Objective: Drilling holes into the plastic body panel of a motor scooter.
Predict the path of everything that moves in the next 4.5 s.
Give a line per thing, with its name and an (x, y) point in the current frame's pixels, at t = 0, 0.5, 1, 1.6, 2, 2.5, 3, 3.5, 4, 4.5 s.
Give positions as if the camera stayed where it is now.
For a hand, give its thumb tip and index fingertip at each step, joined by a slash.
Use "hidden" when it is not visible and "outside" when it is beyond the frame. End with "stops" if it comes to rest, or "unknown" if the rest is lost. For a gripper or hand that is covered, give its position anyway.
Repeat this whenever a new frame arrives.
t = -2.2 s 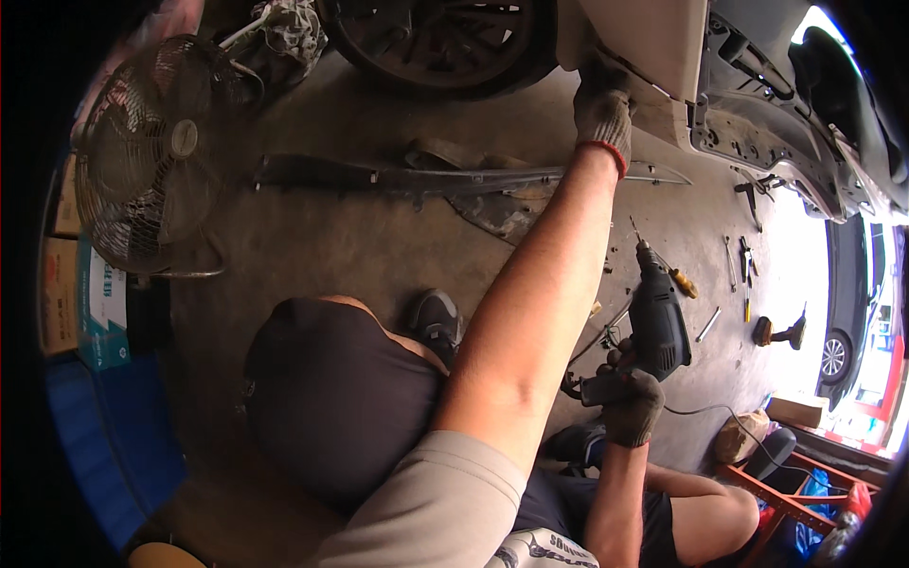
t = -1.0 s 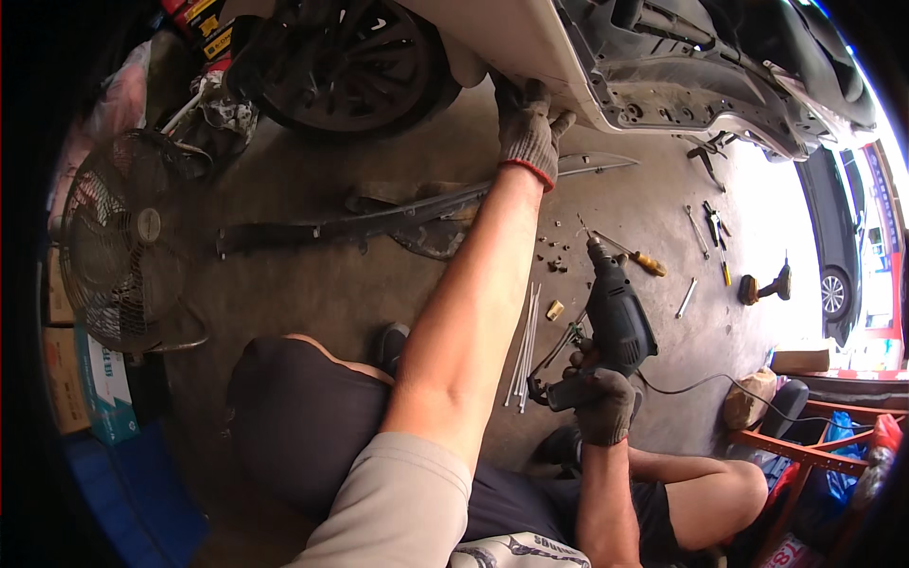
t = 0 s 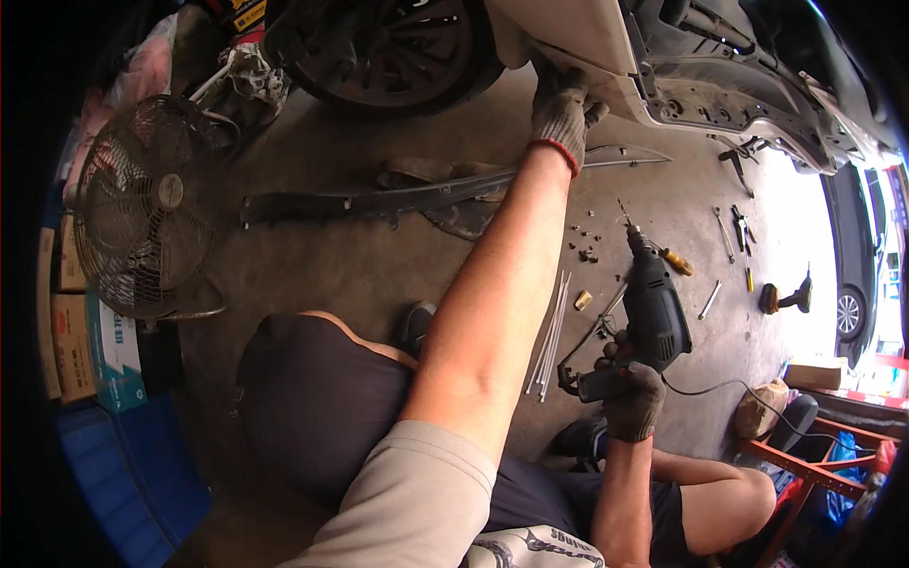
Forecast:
dark gray corded electric drill: (655, 312) (650, 312) (648, 312) (647, 280) (606, 236) (600, 230) (632, 263) (667, 258) (665, 254) (635, 266)
left hand: (582, 70)/(551, 54) (576, 69)/(551, 54) (581, 55)/(566, 46) (559, 50)/(558, 43) (553, 41)/(556, 45) (551, 43)/(555, 43) (523, 40)/(518, 32) (498, 43)/(497, 39) (517, 55)/(504, 39) (556, 43)/(546, 29)
right hand: (631, 370)/(629, 332) (630, 371)/(625, 331) (627, 373)/(624, 334) (618, 357)/(615, 308) (568, 315)/(567, 273) (557, 306)/(558, 265) (601, 337)/(597, 282) (640, 319)/(641, 271) (633, 308)/(631, 260) (583, 314)/(594, 268)

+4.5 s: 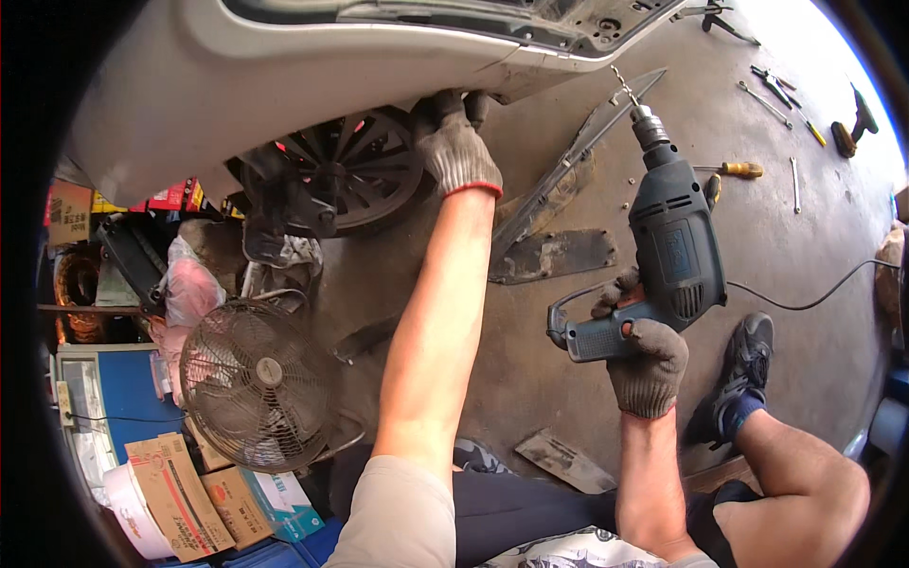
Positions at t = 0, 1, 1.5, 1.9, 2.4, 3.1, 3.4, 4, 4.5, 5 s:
dark gray corded electric drill: (675, 241) (579, 257) (592, 259) (641, 251) (622, 248) (627, 251) (634, 253) (639, 250) (636, 245) (625, 249)
left hand: (446, 80)/(432, 72) (446, 83)/(430, 72) (443, 79)/(472, 81) (460, 77)/(497, 63) (442, 79)/(490, 67) (448, 74)/(489, 66) (448, 83)/(498, 70) stops
right hand: (639, 330)/(637, 266) (545, 360)/(550, 294) (558, 369)/(560, 303) (602, 352)/(605, 287) (583, 356)/(591, 295) (598, 362)/(602, 290) (605, 362)/(608, 293) (609, 365)/(612, 297) (609, 367)/(611, 291) (602, 370)/(603, 297)

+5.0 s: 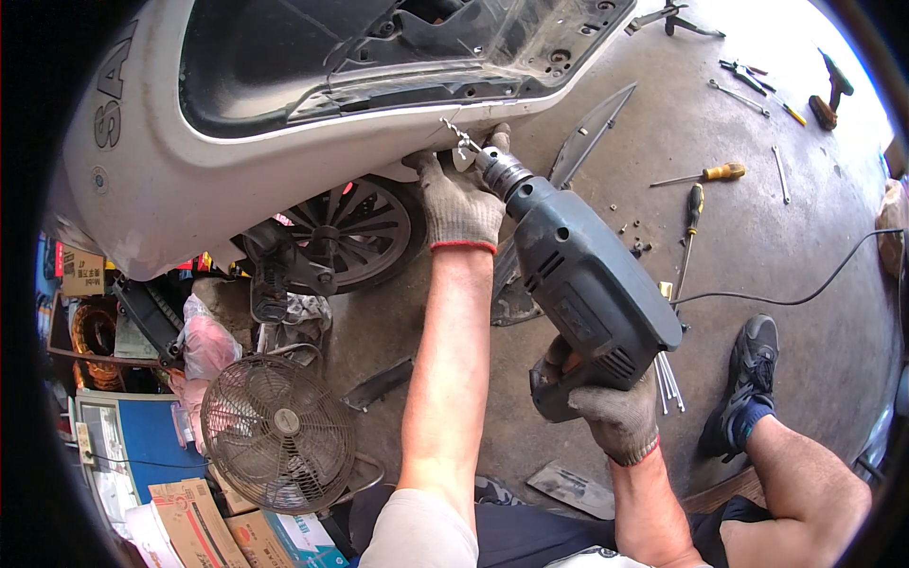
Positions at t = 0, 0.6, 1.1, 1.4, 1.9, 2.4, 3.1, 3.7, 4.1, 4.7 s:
dark gray corded electric drill: (587, 281) (586, 283) (588, 281) (586, 281) (584, 281) (589, 279) (585, 277) (558, 277) stops
right hand: (575, 401)/(571, 331) (565, 411)/(573, 328) (568, 412)/(576, 328) (564, 413)/(575, 326) (560, 410)/(573, 327) (564, 408)/(576, 327) (564, 393)/(572, 331) (553, 384)/(556, 338) stops

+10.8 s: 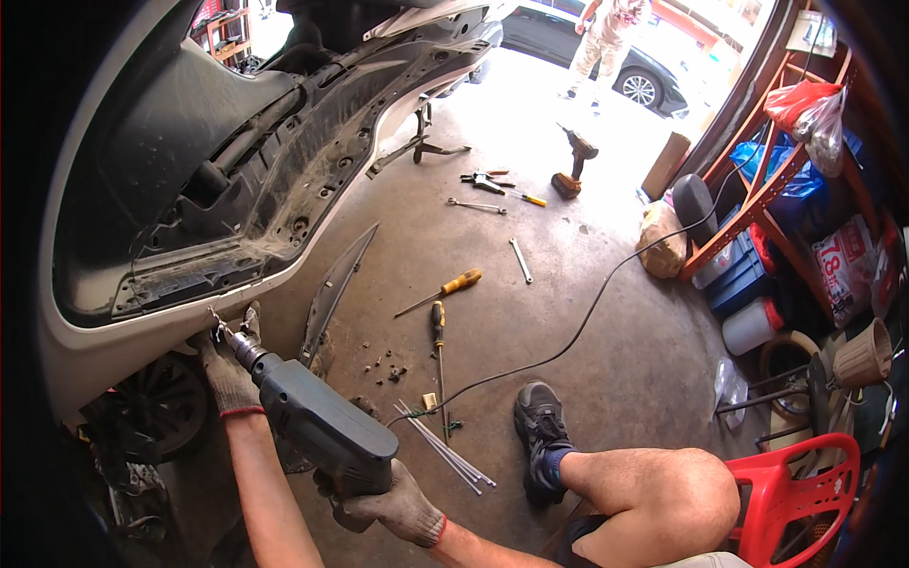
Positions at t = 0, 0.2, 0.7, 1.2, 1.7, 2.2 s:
dark gray corded electric drill: (322, 420) (322, 420) (322, 420) (322, 419) (321, 419) (384, 398)
right hand: (345, 506)/(326, 457) (345, 506)/(326, 457) (346, 508)/(328, 457) (347, 507)/(326, 458) (346, 512)/(323, 466) (413, 477)/(381, 436)

